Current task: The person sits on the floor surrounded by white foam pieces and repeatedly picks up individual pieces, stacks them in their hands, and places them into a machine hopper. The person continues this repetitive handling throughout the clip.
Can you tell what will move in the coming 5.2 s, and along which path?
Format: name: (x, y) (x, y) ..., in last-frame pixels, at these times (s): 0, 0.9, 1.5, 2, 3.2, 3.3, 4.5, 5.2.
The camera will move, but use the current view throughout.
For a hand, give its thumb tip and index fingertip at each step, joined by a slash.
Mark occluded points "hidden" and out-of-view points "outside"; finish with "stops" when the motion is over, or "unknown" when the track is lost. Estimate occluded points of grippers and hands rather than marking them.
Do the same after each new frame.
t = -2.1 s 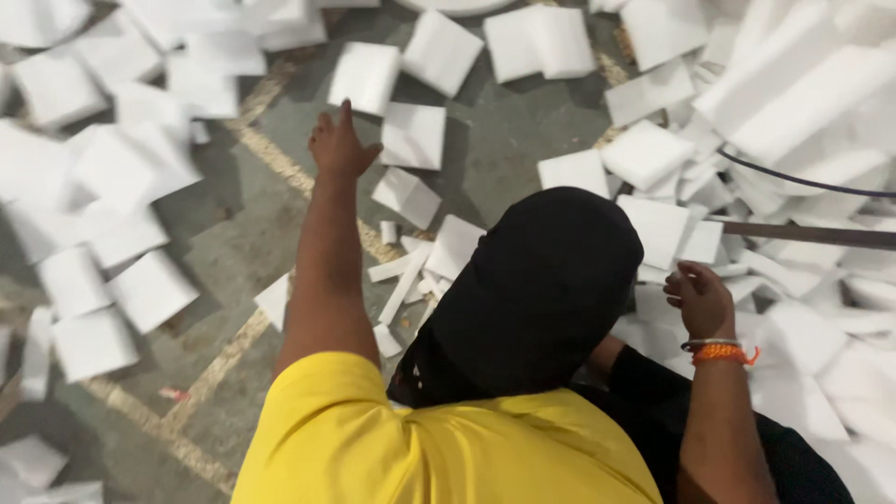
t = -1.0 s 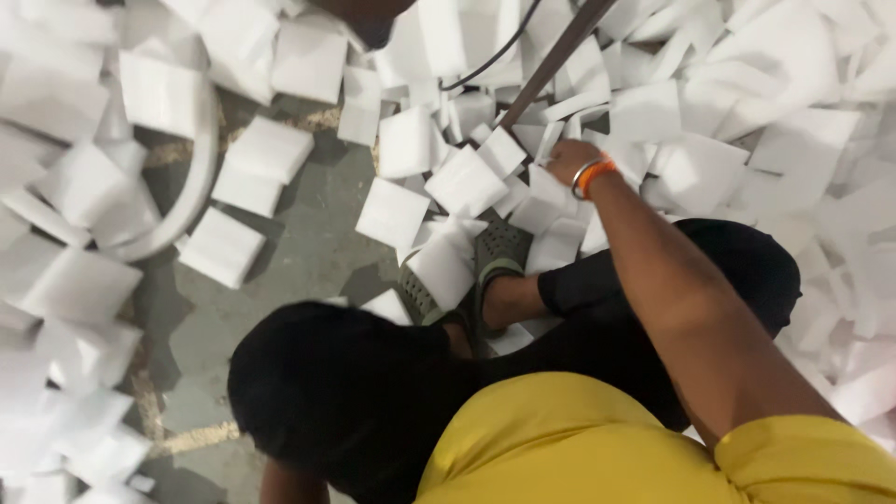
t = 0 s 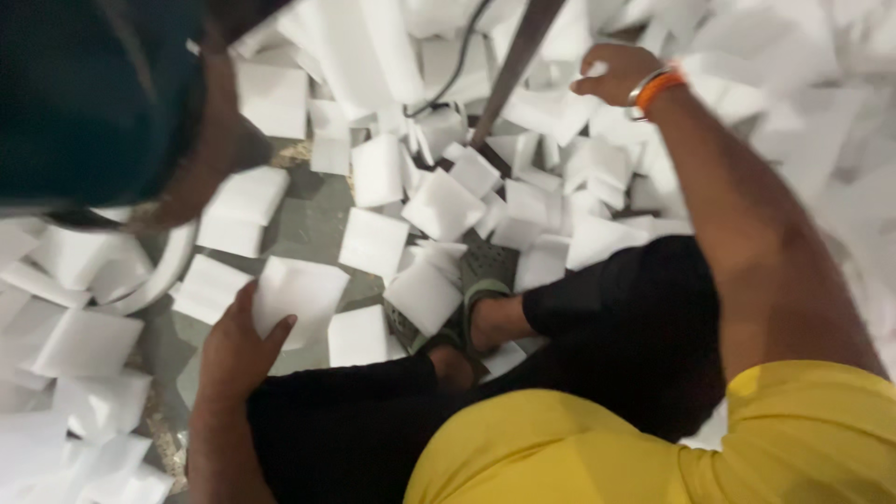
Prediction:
white folded foam piece: (300, 298) (314, 291) (339, 226) (336, 270) (287, 178) (283, 175) (360, 241) (340, 245)
white folded foam piece: (526, 214) (523, 212) (429, 210) (373, 291) (336, 169) (336, 165) (399, 242) (386, 239)
left hand: (294, 318)/(253, 280) (309, 306)/(266, 272) (347, 245)/(303, 227) (352, 283)/(318, 223) (248, 161)/(265, 109) (230, 143)/(244, 88) (396, 296)/(327, 221) (355, 240)/(305, 194)
right hand: (572, 85)/(588, 69) (539, 222)/(527, 170) (457, 216)/(473, 138) (428, 259)/(434, 175) (387, 93)/(366, 31) (379, 73)/(361, 8) (439, 175)/(425, 161) (413, 213)/(426, 140)

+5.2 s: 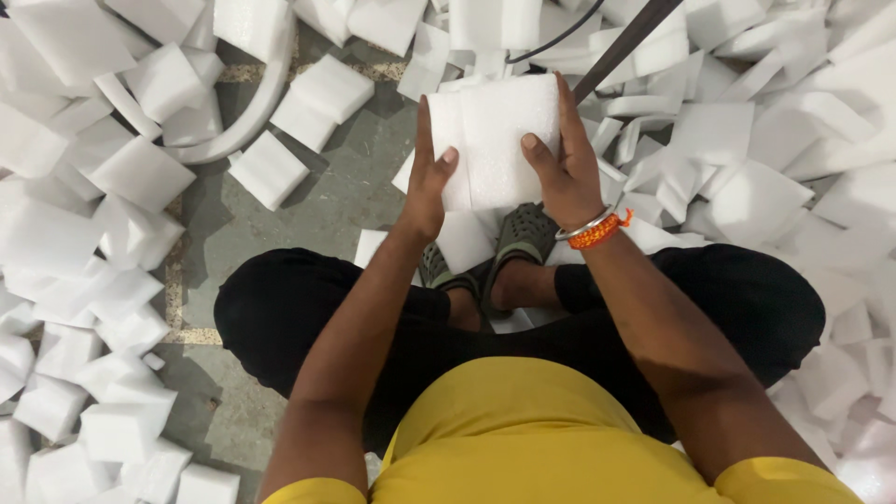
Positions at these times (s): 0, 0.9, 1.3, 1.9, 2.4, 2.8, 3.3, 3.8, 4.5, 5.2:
white folded foam piece: (447, 148) (452, 39) (455, 88) (463, 130) (455, 94) (445, 76) (449, 119) (448, 16) (391, 84) (126, 419)
white folded foam piece: (510, 141) (520, 36) (521, 79) (526, 115) (518, 84) (510, 62) (510, 108) (520, 4) (452, 75) (166, 388)
left hand: (461, 148)/(421, 98) outside (449, 82)/(428, 32) (479, 181)/(439, 101) (439, 93)/(442, 68) (435, 81)/(428, 33) (455, 138)/(418, 62) outside (415, 119)/(392, 105) (101, 405)/(75, 409)
right hand: (524, 139)/(558, 78) outside (531, 75)/(560, 14) (575, 88)/(567, 75) (550, 32)/outside (547, 10)/outside (533, 42)/(535, 15) outside (472, 150)/(473, 105) (493, 174)/(497, 156)

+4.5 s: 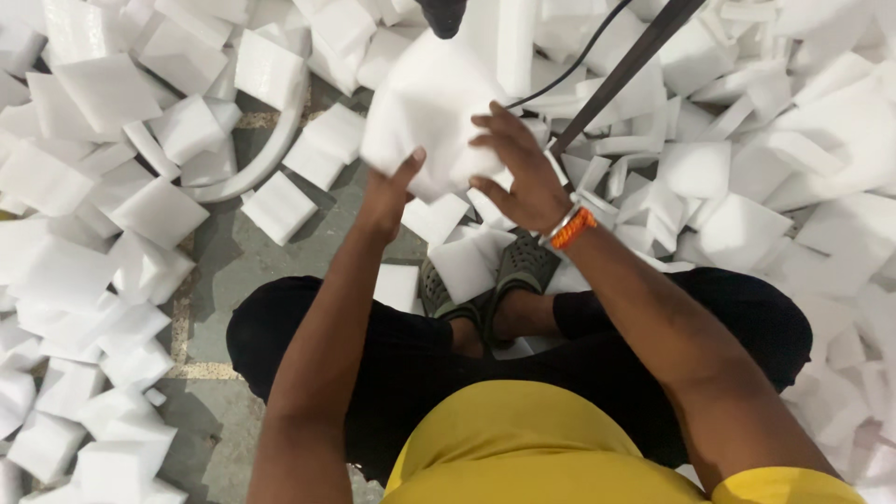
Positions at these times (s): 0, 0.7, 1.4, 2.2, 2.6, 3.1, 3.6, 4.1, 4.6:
white folded foam piece: (399, 119) (123, 438) hidden hidden hidden hidden hidden hidden hidden
white folded foam piece: (455, 112) (166, 407) hidden hidden hidden hidden hidden hidden hidden
white foam corner piece: hidden hidden hidden (304, 215) (466, 258) (476, 221) (479, 212) (485, 221) (484, 218)
white foam corner piece: hidden hidden hidden (664, 302) (663, 295) (672, 199) (536, 211) (549, 208) (549, 210)
left hand: (420, 151)/(400, 138) (100, 421)/(74, 425) (273, 288)/(250, 278) (301, 220)/(268, 207) (456, 262)/(450, 211) (470, 233)/(447, 200) (501, 230)/(468, 192) (491, 224)/(469, 177) (500, 218)/(465, 161)
right hand: (473, 180)/(474, 139) (493, 203)/(497, 187) (533, 242)/(538, 224) unknown

